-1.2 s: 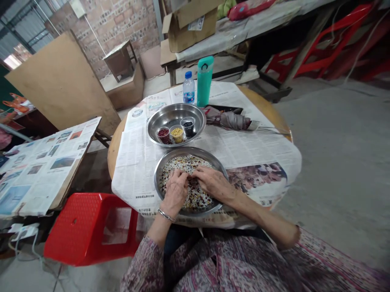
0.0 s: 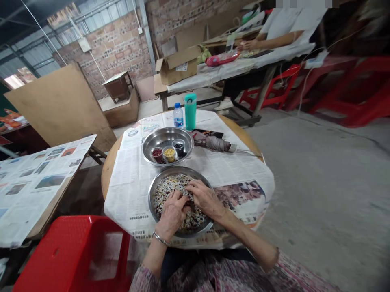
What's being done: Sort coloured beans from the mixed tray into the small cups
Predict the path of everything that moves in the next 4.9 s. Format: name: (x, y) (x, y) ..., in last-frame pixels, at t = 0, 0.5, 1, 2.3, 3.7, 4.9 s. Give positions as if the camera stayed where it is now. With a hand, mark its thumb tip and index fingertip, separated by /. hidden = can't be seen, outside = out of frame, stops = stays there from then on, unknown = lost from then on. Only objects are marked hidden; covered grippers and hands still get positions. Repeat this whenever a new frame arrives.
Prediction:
left hand: (187, 205)/(190, 202) (182, 194)/(185, 191) (182, 199)/(184, 197) (183, 198)/(186, 198) (179, 194)/(173, 179) (186, 216)/(188, 216)
right hand: (195, 193)/(184, 192) (193, 190)/(188, 190) (191, 193)/(187, 196) (179, 145)/(178, 148) (184, 188)/(178, 182) (175, 200)/(170, 196)

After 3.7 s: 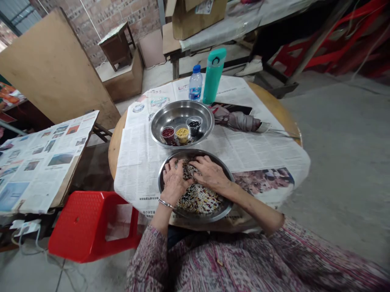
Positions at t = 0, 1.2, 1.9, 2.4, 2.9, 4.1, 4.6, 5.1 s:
left hand: (190, 178)/(184, 162) (198, 201)/(200, 201) (182, 193)/(189, 192) (187, 183)/(191, 177) (192, 196)/(197, 194) (187, 178)/(190, 171) (188, 199)/(194, 191) (205, 189)/(211, 187)
right hand: (196, 172)/(189, 165) (186, 184)/(180, 179) (198, 195)/(193, 195) (197, 180)/(190, 175) (200, 195)/(192, 195) (194, 176)/(189, 179) (207, 195)/(194, 193) (216, 186)/(203, 179)

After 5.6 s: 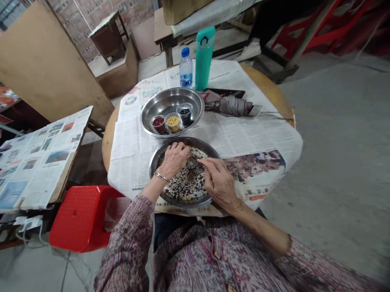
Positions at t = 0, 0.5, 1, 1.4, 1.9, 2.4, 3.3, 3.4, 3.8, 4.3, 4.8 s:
left hand: (189, 156)/(189, 154) (186, 181)/(185, 178) (189, 173)/(194, 170) (193, 195)/(197, 196) (185, 174)/(186, 168) (191, 177)/(197, 178) (188, 189)/(185, 176) (188, 185)/(192, 179) (197, 166)/(194, 152) (195, 186)/(196, 186) (175, 187)/(177, 187)
right hand: (207, 171)/(196, 159) (205, 172)/(193, 163) (206, 172)/(195, 163) (206, 172)/(195, 163) (205, 171)/(195, 164) (205, 171)/(196, 164) (201, 171)/(193, 165) (202, 172)/(193, 166) (206, 171)/(196, 163) (204, 172)/(194, 164) (204, 181)/(195, 185)

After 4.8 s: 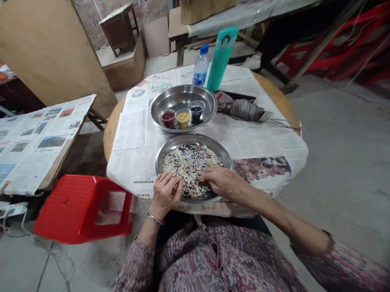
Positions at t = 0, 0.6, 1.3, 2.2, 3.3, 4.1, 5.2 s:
left hand: (181, 181)/(183, 182) (180, 181)/(178, 172) (179, 180)/(179, 176) stops
right hand: (210, 178)/(200, 182) (168, 174)/(164, 165) (195, 182)/(188, 184) (187, 174)/(179, 175) (188, 171)/(181, 170) (188, 187)/(184, 189) (183, 171)/(178, 154)

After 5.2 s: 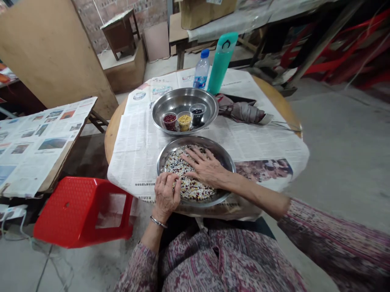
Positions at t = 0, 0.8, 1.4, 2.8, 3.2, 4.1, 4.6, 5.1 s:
left hand: (178, 181)/(180, 180) (177, 180)/(179, 181) (176, 181)/(179, 182) (220, 179)/(219, 171) (188, 173)/(190, 173) (179, 167)/(184, 167) (179, 186)/(181, 170) (189, 159)/(193, 153)
right hand: (184, 173)/(180, 156) (183, 171)/(179, 154) (176, 174)/(168, 162) (225, 176)/(219, 159) (221, 175)/(214, 160) (217, 174)/(211, 162) stops

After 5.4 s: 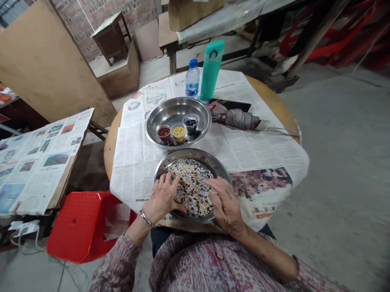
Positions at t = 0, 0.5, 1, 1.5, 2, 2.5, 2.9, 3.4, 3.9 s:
left hand: (186, 207)/(181, 178) (193, 189)/(198, 184) (212, 208)/(215, 197) (183, 179)/(191, 180) (192, 190)/(198, 188) (172, 187)/(176, 185) stops
right hand: (212, 195)/(204, 182) (214, 195)/(206, 182) (217, 196)/(208, 182) (215, 195)/(206, 182) (212, 194)/(204, 182) (184, 213)/(173, 207) (179, 186)/(171, 172) (180, 206)/(169, 191) (197, 198)/(188, 190)

